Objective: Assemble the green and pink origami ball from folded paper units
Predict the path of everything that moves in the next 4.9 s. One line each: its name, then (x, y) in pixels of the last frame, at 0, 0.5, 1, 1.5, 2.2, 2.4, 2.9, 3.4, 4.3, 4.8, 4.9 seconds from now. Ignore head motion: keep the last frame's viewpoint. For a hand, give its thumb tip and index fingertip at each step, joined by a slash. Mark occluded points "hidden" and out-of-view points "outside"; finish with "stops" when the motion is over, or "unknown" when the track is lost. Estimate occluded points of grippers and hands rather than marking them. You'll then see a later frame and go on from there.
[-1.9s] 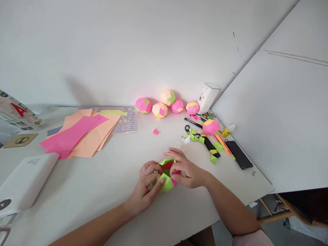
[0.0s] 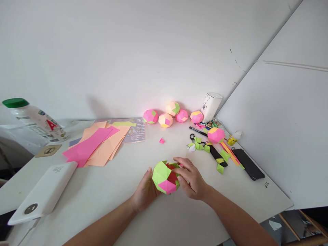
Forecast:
green and pink origami ball: (166, 177) (169, 173) (166, 175) (167, 177) (168, 177) (169, 178) (178, 195) (186, 231) (176, 164) (185, 167) (186, 166)
left hand: (153, 165)/(170, 165) (156, 166)/(176, 172) (153, 167)/(170, 164) (155, 168)/(167, 163) (155, 170)/(164, 164) (155, 169)/(164, 164) (161, 169)/(172, 171) (162, 170)/(168, 173) (159, 166)/(172, 162) (160, 166)/(170, 167) (161, 167)/(169, 167)
right hand: (180, 177)/(171, 174) (181, 168)/(179, 178) (175, 177)/(175, 185) (177, 170)/(180, 180) (176, 168)/(176, 179) (178, 166)/(177, 177) (177, 162)/(174, 172) (180, 179)/(174, 178) (177, 169)/(175, 175) (181, 171)/(182, 182) (181, 167)/(179, 179)

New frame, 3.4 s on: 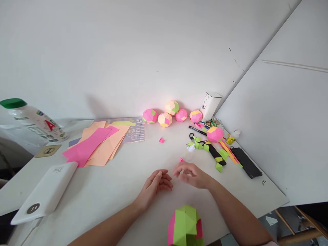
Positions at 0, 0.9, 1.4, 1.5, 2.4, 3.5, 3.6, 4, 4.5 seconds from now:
green and pink origami ball: (186, 228) (175, 163) (185, 166) (185, 164) (165, 176) (169, 169) stops
left hand: (162, 169)/(168, 172) (159, 165)/(172, 161) (160, 165)/(170, 166) (161, 166)/(169, 166) (154, 163)/(170, 165) (159, 164)/(175, 166) (158, 164)/(175, 166) (156, 163)/(173, 169) (156, 163)/(171, 164)
right hand: (180, 178)/(174, 177) (177, 167)/(175, 174) (181, 170)/(181, 180) (181, 166)/(179, 177) (176, 169)/(169, 169) (175, 167)/(171, 167) (174, 168)/(171, 168) (173, 171)/(169, 171) (174, 172)/(171, 173)

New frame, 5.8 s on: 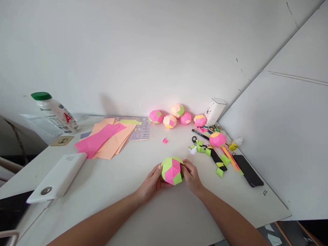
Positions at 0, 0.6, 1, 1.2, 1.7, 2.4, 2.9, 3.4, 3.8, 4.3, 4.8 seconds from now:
green and pink origami ball: (172, 171) (172, 170) (173, 170) (173, 170) (173, 173) (173, 181) (171, 188) (172, 187) (172, 185) (172, 186) (172, 189)
small pink folded paper unit: hidden hidden hidden hidden hidden hidden (183, 164) (182, 165) (180, 164) (177, 186) (176, 185)
left hand: (162, 164)/(172, 163) (162, 164)/(172, 164) (163, 165)/(172, 165) (163, 165)/(173, 165) (161, 169)/(167, 160) (166, 178)/(169, 165) (165, 179)/(172, 169) (166, 178)/(172, 166) (165, 175)/(172, 166) (165, 176)/(173, 166) (166, 182)/(174, 167)
right hand: (181, 165)/(182, 174) (182, 165)/(181, 173) (184, 160)/(180, 169) (183, 160)/(179, 167) (181, 164)/(182, 172) (176, 171)/(176, 177) (183, 163)/(184, 170) (181, 167)/(181, 169) (184, 163)/(183, 168) (177, 181)/(179, 185) (177, 179)/(180, 181)

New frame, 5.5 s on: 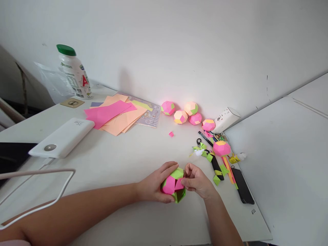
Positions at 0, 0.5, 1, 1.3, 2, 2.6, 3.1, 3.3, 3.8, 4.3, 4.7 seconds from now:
green and pink origami ball: (174, 185) (174, 186) (174, 185) (173, 183) (180, 158) stops
small pink folded paper unit: (179, 184) (180, 184) (180, 184) (179, 182) (187, 162) (187, 161) (187, 162) (187, 162) (186, 162) (184, 164) (185, 165)
left hand: (173, 204)/(180, 167) (173, 206)/(180, 166) (172, 204)/(179, 165) (172, 201)/(176, 161) (171, 175)/(172, 155) (169, 175)/(173, 157) (169, 175)/(173, 158) (169, 175)/(173, 158) (169, 174)/(173, 157) (169, 174)/(173, 156) (168, 172)/(171, 155)
right hand: (181, 181)/(189, 174) (180, 181)/(188, 174) (179, 180)/(185, 176) (179, 177)/(184, 175) (191, 162)/(193, 162) (192, 161)/(194, 161) (191, 162)/(194, 162) (191, 162)/(194, 162) (190, 163)/(193, 162) (189, 164)/(192, 164) (189, 164)/(191, 164)

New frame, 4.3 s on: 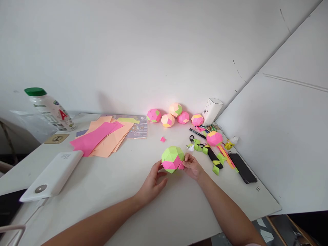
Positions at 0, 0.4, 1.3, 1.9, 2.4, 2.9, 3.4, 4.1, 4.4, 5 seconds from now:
green and pink origami ball: (173, 159) (173, 159) (175, 159) (169, 164) (169, 165) (173, 164) (178, 165) (169, 174) (168, 179) (171, 190)
small pink folded paper unit: (179, 163) (180, 164) (184, 165) (179, 174) (181, 174) (188, 168) (189, 166) (182, 170) stops
left hand: (166, 177)/(166, 159) (165, 176)/(164, 158) (164, 178)/(165, 160) (164, 176)/(160, 157) (165, 177)/(163, 158) (164, 177)/(162, 159) (166, 176)/(165, 159) (165, 179)/(166, 161) (163, 178)/(168, 164) (168, 180)/(163, 187)
right hand: (183, 162)/(187, 161) (183, 162)/(187, 161) (185, 164)/(187, 162) (179, 172)/(179, 173) (181, 172)/(181, 172) (186, 166)/(187, 164) (186, 162)/(188, 161) (178, 172)/(180, 172) (176, 176)/(177, 176) (176, 173)/(175, 176)

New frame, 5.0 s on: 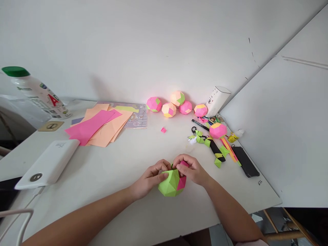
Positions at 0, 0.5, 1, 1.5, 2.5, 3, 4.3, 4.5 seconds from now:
green and pink origami ball: (172, 182) (169, 185) (169, 187) (169, 188) (167, 191) (167, 190) (167, 162) (167, 162)
small pink folded paper unit: (184, 165) (186, 170) (186, 171) (186, 171) (186, 173) (184, 173) (174, 185) (174, 186)
left hand: (169, 173)/(163, 180) (169, 175)/(164, 182) (169, 173)/(164, 181) (168, 173)/(163, 181) (167, 171)/(163, 179) (165, 168)/(167, 169) (159, 166)/(157, 150) (160, 166)/(157, 149)
right hand: (177, 166)/(176, 168) (174, 175)/(175, 177) (174, 176)/(177, 177) (174, 176)/(178, 178) (175, 179)/(179, 179) (173, 178)/(179, 179) (164, 173)/(173, 181) (165, 173)/(174, 182)

